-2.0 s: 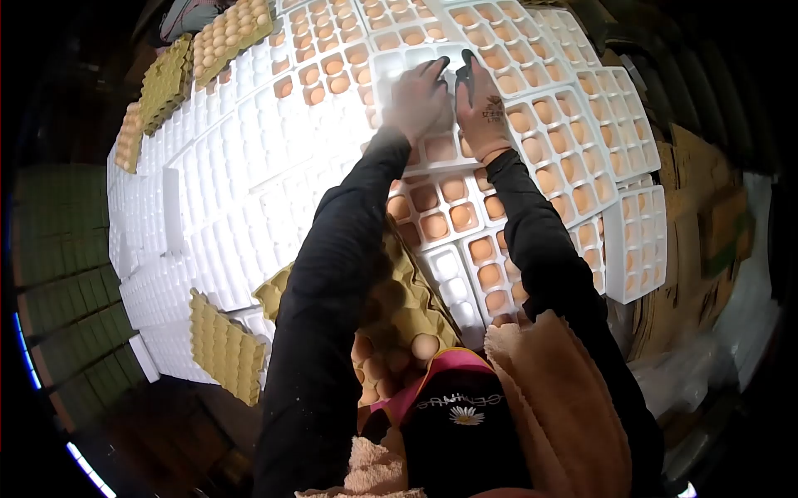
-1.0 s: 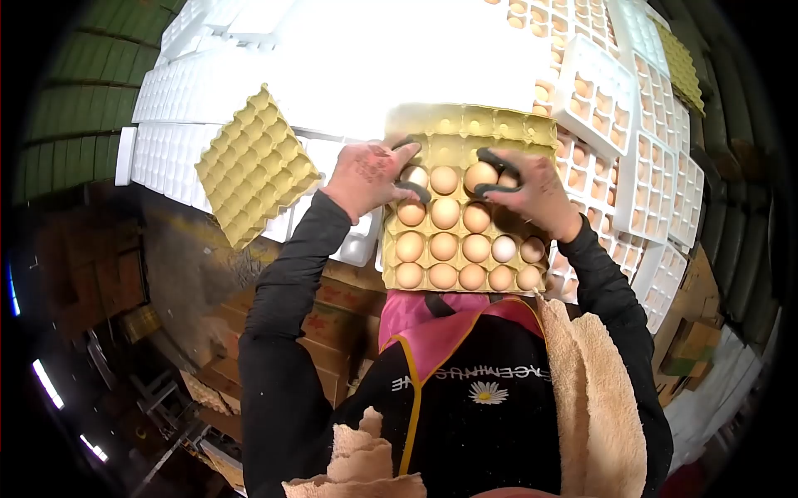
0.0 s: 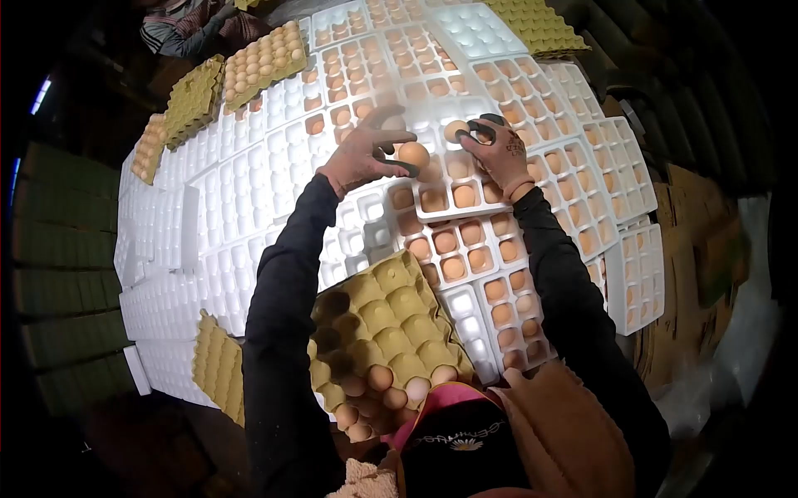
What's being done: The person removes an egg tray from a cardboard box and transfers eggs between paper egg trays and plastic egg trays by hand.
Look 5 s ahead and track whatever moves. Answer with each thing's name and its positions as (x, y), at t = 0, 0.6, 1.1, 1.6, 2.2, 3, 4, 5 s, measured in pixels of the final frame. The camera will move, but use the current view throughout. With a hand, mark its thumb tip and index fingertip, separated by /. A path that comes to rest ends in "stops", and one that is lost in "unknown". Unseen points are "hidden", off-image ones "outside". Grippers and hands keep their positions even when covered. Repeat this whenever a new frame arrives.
yellow paper egg tray: (380, 339) (380, 339) (380, 339) (393, 338) (280, 285) (268, 251) stops
handful of brown eggs: hidden hidden (352, 385) (360, 378) (239, 320) (182, 301) (191, 337) (422, 325)
handful of brown eggs: hidden hidden (377, 377) (383, 371) (251, 325) (198, 286) (242, 349) hidden
left hand: (405, 178)/(410, 140) (459, 100)/(458, 74) (253, 335)/(245, 317) (338, 375)/(327, 357) (222, 310)/(223, 292) (178, 292)/(186, 282) (175, 340)/(192, 321) (396, 332)/(391, 311)
right hand: (465, 141)/(470, 127) (473, 95)/(478, 75) (449, 224)/(440, 185) (438, 335)/(436, 298) (314, 283)/(311, 242) (223, 269)/(220, 255) (260, 327)/(253, 315) (418, 303)/(414, 280)

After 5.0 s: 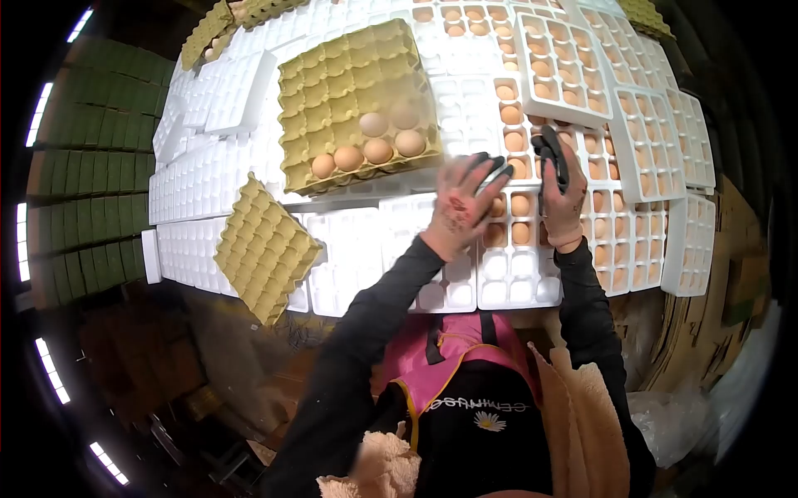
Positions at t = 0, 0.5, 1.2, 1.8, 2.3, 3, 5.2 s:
yellow paper egg tray: (355, 107) (355, 107) (355, 107) (355, 107) (355, 107) (324, 84) (193, 210)
yellow paper egg tray: hidden hidden hidden hidden hidden (249, 184) (286, 211)
handful of brown eggs: (373, 124) (268, 119) (341, 159) (496, 294) hidden hidden hidden
handful of brown eggs: (405, 116) (418, 113) (364, 137) (543, 274) (543, 277) hidden hidden
left hand: (505, 192)/(512, 160) (277, 124)/(284, 108) (337, 172)/(341, 137) (480, 310)/(503, 290) (499, 288)/(514, 267) (220, 294)/(224, 285) (225, 210)/(225, 204)
right hand: (540, 159)/(542, 132) (404, 130)/(395, 104) (396, 158)/(390, 129) (533, 282)/(550, 258) (570, 271)/(582, 251) (432, 51)/(444, 45) (297, 182)/(316, 157)

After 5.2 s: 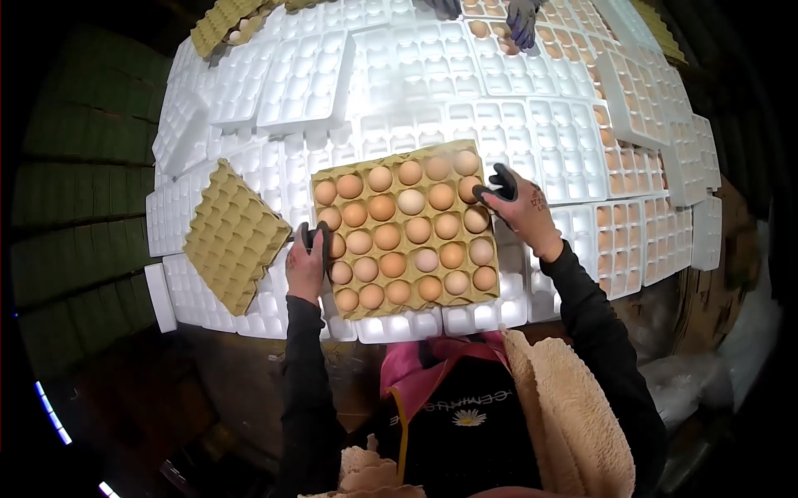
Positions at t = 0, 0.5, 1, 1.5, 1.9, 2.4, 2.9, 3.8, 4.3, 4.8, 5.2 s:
handful of brown eggs: (380, 178) (361, 154) (388, 172) (454, 164) (539, 77) hidden hidden hidden hidden hidden hidden
handful of brown eggs: (466, 163) (487, 147) (480, 176) (588, 124) (578, 82) hidden hidden hidden hidden hidden hidden
handful of brown eggs: hidden hidden hidden hidden hidden hidden hidden (338, 203) (435, 127) (542, 111) (543, 118)
handful of brown eggs: hidden hidden hidden hidden hidden hidden hidden (381, 201) (511, 83) hidden hidden
left hand: (319, 234)/(309, 226) (356, 153)/(367, 145) (394, 183)/(397, 155) (468, 196)/(475, 154) (540, 88)/(551, 75) (591, 78)/(598, 61) (350, 197)/(349, 160) (343, 226)/(347, 201) (431, 134)/(427, 117) (540, 123)/(541, 108) (585, 135)/(588, 115)
right hand: (481, 198)/(490, 169) (475, 132)/(456, 127) (483, 176)/(473, 156) (609, 114)/(580, 99) (578, 90)/(582, 70) (587, 58)/(594, 46) (381, 192)/(364, 162) (386, 211)/(379, 189) (504, 86)/(509, 85) (591, 100)/(593, 89) (623, 127)/(632, 118)

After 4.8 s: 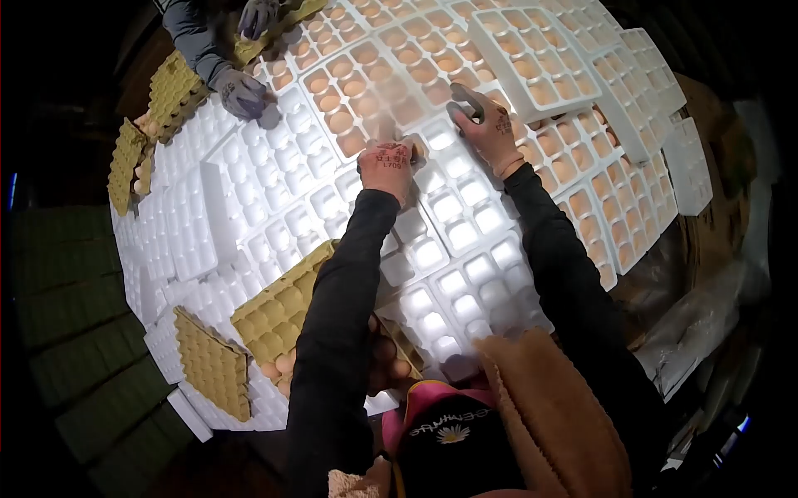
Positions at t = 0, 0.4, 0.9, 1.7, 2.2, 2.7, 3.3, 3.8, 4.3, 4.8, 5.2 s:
handful of brown eggs: (409, 147) (414, 155) (421, 165) (421, 165) (421, 165) hidden hidden hidden hidden hidden hidden
handful of brown eggs: hidden hidden (331, 376) (323, 377) (367, 370) hidden hidden hidden hidden hidden hidden
handful of brown eggs: hidden hidden (329, 349) (378, 365) (500, 307) (503, 213) hidden hidden hidden hidden hidden
handful of brown eggs: hidden hidden hidden hidden hidden hidden (277, 384) (274, 404) (290, 387) (410, 341) (443, 292)
handful of brown eggs: hidden hidden hidden hidden hidden hidden (301, 382) (279, 381) (295, 383) (488, 153) (500, 173)
left hand: (411, 165)/(406, 145) (467, 157)/(461, 129) (317, 353)/(295, 323) (328, 386)/(317, 365) (377, 398)/(374, 367) (477, 188)/(480, 159) (270, 366)/(252, 365) (283, 401)/(259, 385) (301, 397)/(288, 375) (412, 370)/(398, 343) (463, 308)/(457, 282)
right hand: (455, 109)/(455, 88) (513, 121)/(523, 100) (341, 353)/(319, 332) (378, 383)/(370, 351) (520, 291)/(484, 286) (510, 164)/(512, 137) (294, 378)/(282, 362) (282, 379)/(277, 368) (320, 395)/(317, 382) (483, 165)/(494, 139) (508, 270)/(502, 247)

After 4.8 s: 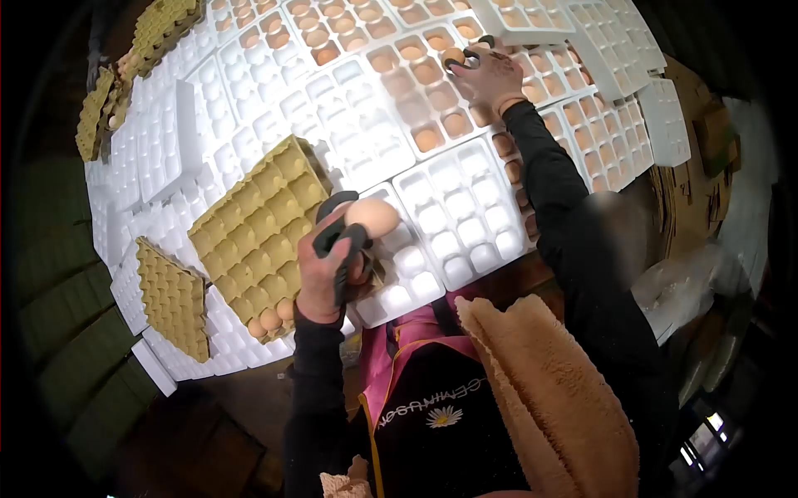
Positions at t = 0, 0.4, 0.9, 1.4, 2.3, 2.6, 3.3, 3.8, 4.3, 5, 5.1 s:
yellow paper egg tray: (274, 239) (274, 239) (274, 239) (274, 239) (274, 239) (274, 239) (274, 239) (274, 239) (154, 295) (171, 299) (171, 299)
handful of brown eggs: (368, 224) (405, 186) (419, 207) hidden hidden hidden hidden hidden hidden hidden hidden
handful of brown eggs: (456, 60) (467, 72) hidden hidden hidden hidden hidden hidden hidden hidden hidden
handful of brown eggs: hidden hidden (267, 322) (251, 323) (273, 308) (251, 349) (474, 235) (457, 258) hidden hidden hidden
handful of brown eggs: hidden hidden (343, 277) (320, 282) (290, 303) (410, 294) (495, 201) hidden hidden hidden hidden
handful of brown eggs: hidden hidden hidden hidden hidden hidden hidden hidden hidden (226, 208) (206, 191)
left hand: (369, 261)/(355, 231) (428, 207)/(421, 175) (486, 220)/(489, 201) (242, 347)/(239, 328) (272, 334)/(257, 318) (248, 376)/(258, 331) (505, 271)/(514, 252) (245, 329)/(217, 333) (167, 379)/(165, 375) (218, 233)/(207, 207) (210, 235)/(202, 210)
right hand: (452, 72)/(464, 53) (475, 169)/(469, 142) (505, 159)/(504, 130) (310, 319)/(296, 284) (282, 321)/(274, 306) (416, 291)/(393, 280) (501, 189)/(499, 165) (463, 212)/(453, 200) (153, 291)/(147, 275) (225, 204)/(217, 184) (201, 187)/(202, 171)

